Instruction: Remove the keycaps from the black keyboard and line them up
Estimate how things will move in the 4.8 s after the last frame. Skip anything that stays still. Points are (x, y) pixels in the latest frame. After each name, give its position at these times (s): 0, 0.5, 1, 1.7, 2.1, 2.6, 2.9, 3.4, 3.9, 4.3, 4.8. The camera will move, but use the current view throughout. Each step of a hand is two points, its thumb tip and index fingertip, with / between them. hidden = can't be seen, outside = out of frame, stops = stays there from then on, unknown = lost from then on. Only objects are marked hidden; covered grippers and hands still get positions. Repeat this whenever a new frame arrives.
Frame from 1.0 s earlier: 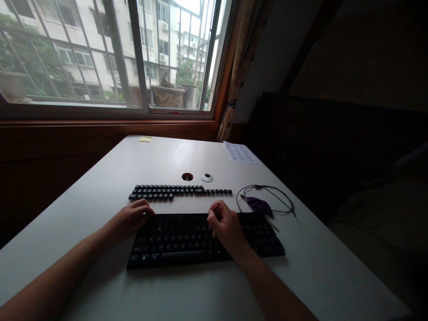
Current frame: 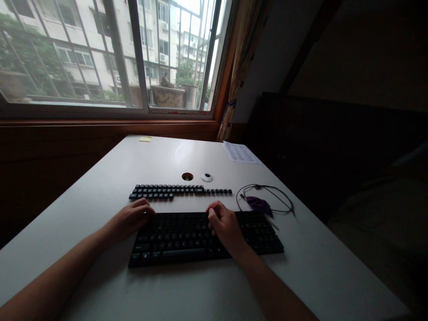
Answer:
wire keycap puller: (213, 218) (211, 216) (210, 214) (210, 215) (207, 216) (195, 222) stops
black keycap: hidden hidden (199, 227) (199, 227) (193, 226) (175, 233) (176, 233) (177, 229) (169, 225) stops
left hand: (149, 215)/(154, 217) (149, 215)/(154, 217) (149, 215)/(155, 217) (150, 215)/(154, 216) (152, 216)/(158, 216) (172, 239)/(177, 224) (173, 238)/(177, 231) (170, 234)/(175, 225) (166, 229)/(170, 224) (167, 229)/(163, 224) (167, 230)/(170, 227)
right hand: (210, 209)/(208, 214) (205, 211)/(206, 219) (209, 206)/(207, 215) (209, 206)/(208, 215) (206, 209)/(205, 215) (196, 219)/(192, 221) (197, 221)/(191, 222) (201, 217)/(193, 220) stops

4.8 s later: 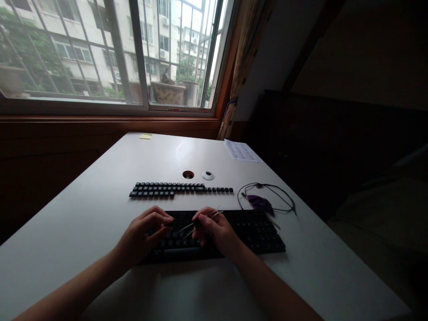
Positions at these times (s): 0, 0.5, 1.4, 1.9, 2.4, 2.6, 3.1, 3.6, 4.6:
wire keycap puller: (199, 222) (199, 222) (198, 223) (198, 222) (200, 222) (200, 225) (214, 216) (199, 232) (197, 239)
black keycap: (170, 223) (170, 221) (170, 221) (167, 218) (168, 219) (169, 219) (167, 222) (176, 234) (180, 237)
left hand: (168, 228)/(171, 225) (168, 225)/(174, 219) (168, 223)/(168, 214) (168, 223)/(167, 216) (169, 225)/(167, 217) (168, 225)/(167, 217) (168, 226)/(167, 218) (174, 238)/(169, 236) (174, 242)/(172, 244)
right hand: (200, 216)/(195, 220) (200, 216)/(195, 220) (199, 217)/(194, 221) (199, 216)/(194, 221) (205, 211)/(195, 219) (204, 212)/(195, 223) (211, 209)/(208, 221) (188, 237)/(183, 227) (186, 243)/(183, 235)

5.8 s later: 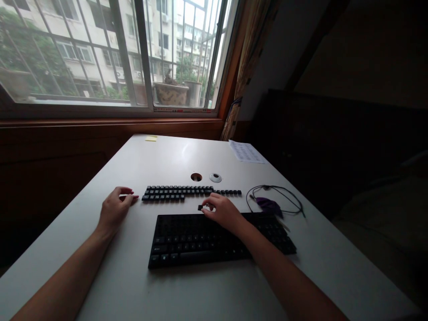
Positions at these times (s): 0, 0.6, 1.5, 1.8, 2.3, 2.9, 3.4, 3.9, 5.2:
wire keycap puller: (212, 209) (201, 204) (199, 202) (197, 208) (196, 210) (195, 210) (196, 209) (200, 207) (199, 205)
black keycap: (200, 207) (191, 202) (191, 199) (190, 200) (190, 200) (190, 200) (190, 200) (190, 200) (190, 196)
right hand: (205, 210)/(204, 208) (194, 204)/(194, 202) (195, 203)/(193, 200) (195, 210)/(190, 207) (194, 211)/(187, 205) (191, 212)/(187, 211) (191, 212)/(187, 207) (195, 206)/(192, 205) (196, 207)/(191, 195)

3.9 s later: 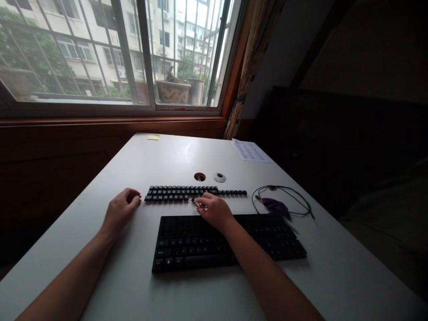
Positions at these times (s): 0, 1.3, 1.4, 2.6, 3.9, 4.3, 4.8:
right hand: (199, 207)/(196, 206) (200, 208)/(195, 195) (200, 207)/(195, 195) (198, 208)/(192, 198) stops

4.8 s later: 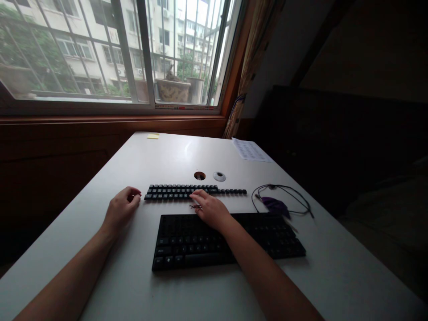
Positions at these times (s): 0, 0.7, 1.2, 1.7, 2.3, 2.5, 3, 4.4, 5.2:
wire keycap puller: (199, 207) (199, 206) (199, 207) (198, 208) (197, 208) (197, 208) (204, 196) (235, 220) (237, 215)
left hand: (140, 197)/(140, 195) (140, 197)/(141, 195) (141, 197)/(141, 195) (140, 197)/(141, 195) (140, 197)/(141, 196) (140, 197)/(141, 196) (140, 197)/(141, 195) (173, 232)/(181, 232) (175, 235)/(181, 237)
right hand: (197, 209)/(189, 196) (197, 208)/(190, 195) (197, 209)/(190, 195) (197, 208)/(190, 195) (197, 208)/(189, 196) (197, 208)/(189, 195) (201, 197)/(197, 193) (225, 215)/(231, 225) (229, 210)/(234, 222)

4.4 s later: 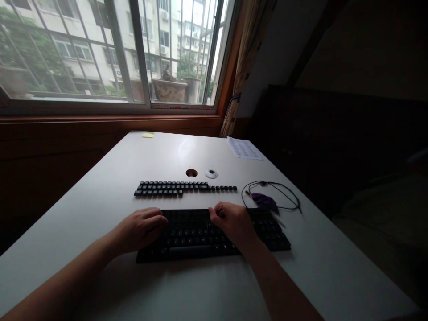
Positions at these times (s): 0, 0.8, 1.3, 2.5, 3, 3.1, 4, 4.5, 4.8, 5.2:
wire keycap puller: (219, 213) (222, 209) (219, 210) (218, 212) (206, 219) (204, 220) (202, 221) (201, 223) (201, 223) (197, 227)
black keycap: hidden hidden (209, 226) (206, 222) (190, 235) (189, 235) (187, 239) (185, 238) (184, 236) (179, 231)
left hand: (159, 226)/(167, 226) (161, 229)/(167, 230) (160, 229)/(166, 230) (161, 227)/(168, 226) (176, 244)/(188, 240) (177, 245)/(189, 241) (178, 249)/(186, 245) (177, 247)/(183, 244) (173, 243)/(181, 240) (170, 236)/(177, 234)
right hand: (210, 209)/(215, 219) (214, 204)/(219, 216) (217, 201)/(220, 211) (216, 202)/(219, 212) (198, 216)/(201, 223) (196, 217)/(199, 224) (194, 218)/(197, 225) stops

